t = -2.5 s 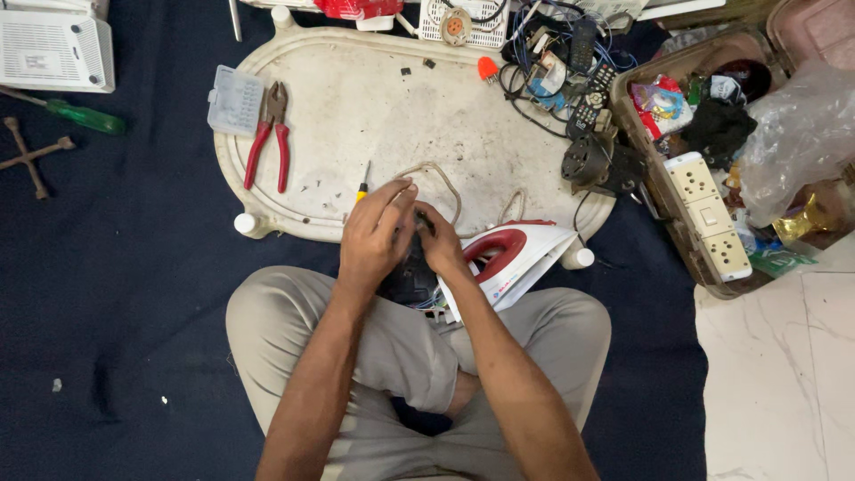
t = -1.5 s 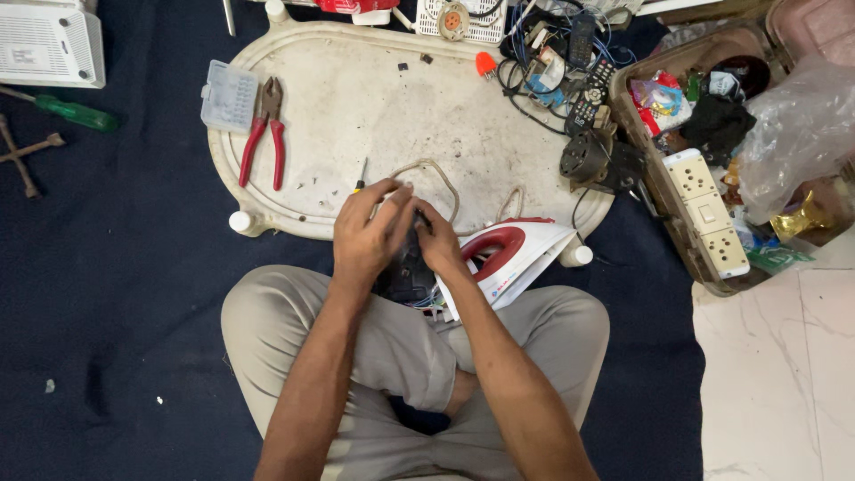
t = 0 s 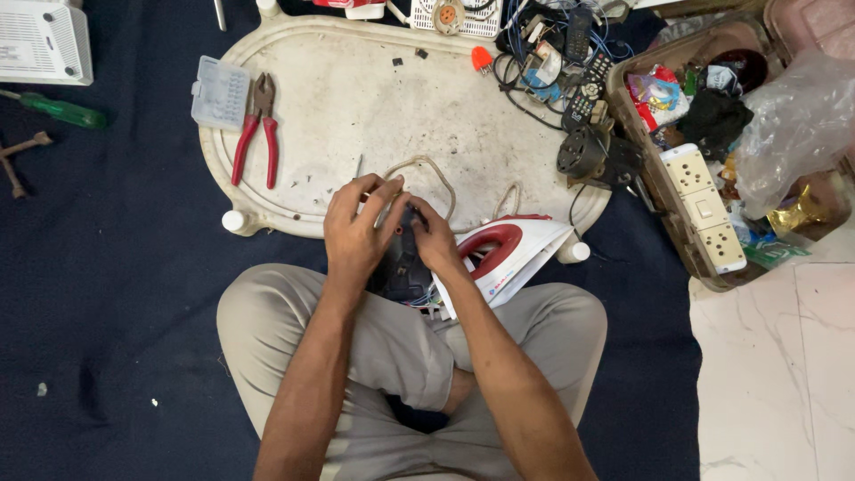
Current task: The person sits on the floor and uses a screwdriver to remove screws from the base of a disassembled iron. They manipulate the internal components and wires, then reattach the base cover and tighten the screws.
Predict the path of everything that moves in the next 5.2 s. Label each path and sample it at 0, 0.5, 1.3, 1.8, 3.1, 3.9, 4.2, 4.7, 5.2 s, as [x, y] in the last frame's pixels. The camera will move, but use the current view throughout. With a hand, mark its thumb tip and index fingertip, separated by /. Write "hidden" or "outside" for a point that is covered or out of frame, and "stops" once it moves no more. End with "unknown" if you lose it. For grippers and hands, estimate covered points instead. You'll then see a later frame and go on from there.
black electric motor: [593, 156] [593, 156] [601, 158] [597, 157] [609, 172] [639, 185] [660, 249] [659, 385] [654, 408]
left hand: [403, 197]/[397, 178] [401, 201]/[400, 182] [402, 200]/[407, 183] [406, 202]/[410, 181] [598, 185]/[567, 146] [627, 197]/[613, 156] [660, 257]/[654, 216] [669, 394]/[669, 359] [693, 366]/[683, 340]
right hand: [414, 221]/[409, 197] [418, 220]/[413, 193] [573, 179]/[592, 182] [585, 178]/[596, 183] [585, 186]/[633, 190] [616, 200]/[694, 193] [646, 251]/[720, 269] [667, 383]/[720, 423] [678, 365]/[723, 386]

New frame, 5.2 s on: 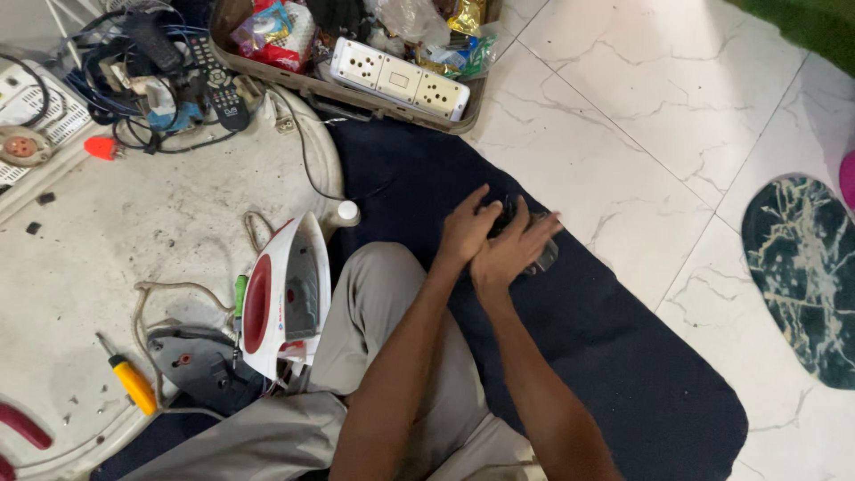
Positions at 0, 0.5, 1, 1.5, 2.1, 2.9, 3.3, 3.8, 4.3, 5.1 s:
small light-green screwdriver: [240, 299] [240, 299] [240, 299] [240, 299] [240, 299] [240, 299] [220, 301] [192, 302] [159, 304] [37, 375]
dark grey iron base: [204, 367] [204, 367] [204, 367] [189, 378] [193, 381] [193, 386] [161, 379] stops
left hand: [498, 203]/[484, 185] [342, 175]/[334, 148] [118, 293]/[106, 274] [94, 364]/[82, 348] [88, 387]/[77, 367] [106, 367]/[97, 365] [198, 346]/[190, 343] [199, 348]/[201, 344] [152, 357]/[137, 348] [30, 396]/[10, 389]
right hand: [486, 213]/[528, 196] [327, 201]/[345, 161] [115, 329]/[87, 291] [111, 362]/[83, 348] [131, 363]/[112, 350] [145, 343]/[114, 332] [207, 308]/[199, 302] [202, 310]/[214, 298] [127, 307]/[125, 284] [109, 345]/[76, 337]

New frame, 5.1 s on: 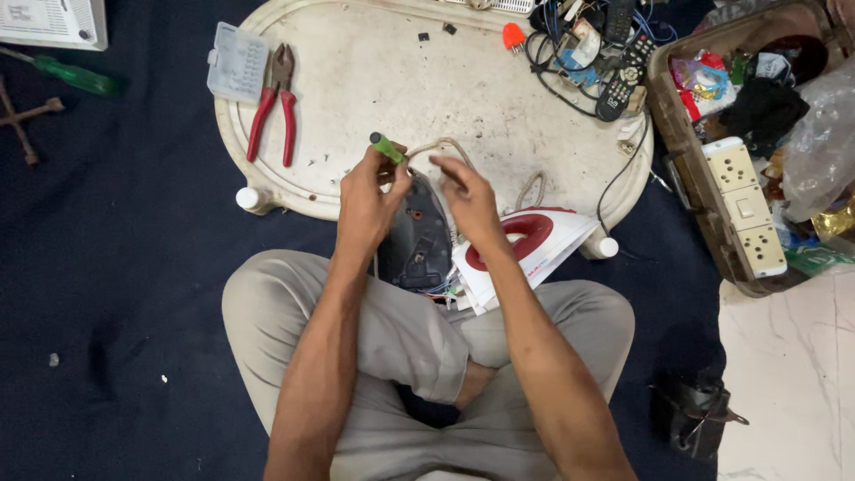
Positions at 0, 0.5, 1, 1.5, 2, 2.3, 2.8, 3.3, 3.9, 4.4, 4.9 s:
small light-green screwdriver: [390, 151] [387, 165] [390, 169] [392, 166] [389, 165] [390, 166] [388, 167] [396, 168] [398, 168] [399, 172] [393, 172]
left hand: [403, 168]/[398, 152] [399, 179]/[394, 163] [403, 180]/[400, 165] [406, 181]/[403, 167] [403, 177]/[398, 163] [404, 179]/[399, 165] [401, 181]/[396, 166] [407, 182]/[396, 170] [408, 184]/[398, 165] [414, 186]/[405, 154] [408, 177]/[398, 163]
right hand: [438, 179]/[430, 154] [416, 204]/[417, 170] [417, 203]/[416, 169] [417, 202]/[415, 168] [416, 202]/[417, 169] [417, 203]/[414, 169] [417, 204]/[413, 172] [416, 204]/[416, 173] [414, 194]/[417, 177] [411, 192]/[418, 179] [410, 188]/[415, 176]

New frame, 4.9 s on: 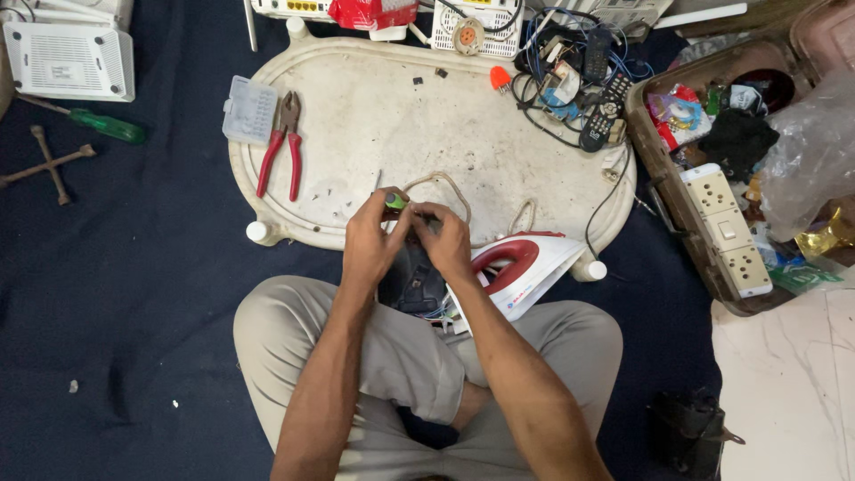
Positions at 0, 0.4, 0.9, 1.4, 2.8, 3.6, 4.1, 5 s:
small light-green screwdriver: [395, 203] [390, 198] [385, 199] [377, 195] [391, 201] [391, 198] [416, 193] [407, 201]
left hand: [410, 207]/[400, 195] [407, 201]/[395, 193] [407, 199]/[395, 192] [395, 200]/[392, 199] [408, 211]/[408, 209] [409, 214]/[406, 211] [434, 209]/[425, 207] [429, 211]/[419, 211]
right hand: [414, 218]/[418, 207] [416, 214]/[418, 206] [425, 213]/[429, 205] [442, 206]/[439, 198] [421, 216]/[423, 201] [423, 213]/[426, 208] [451, 211]/[444, 205] [438, 220]/[432, 210]

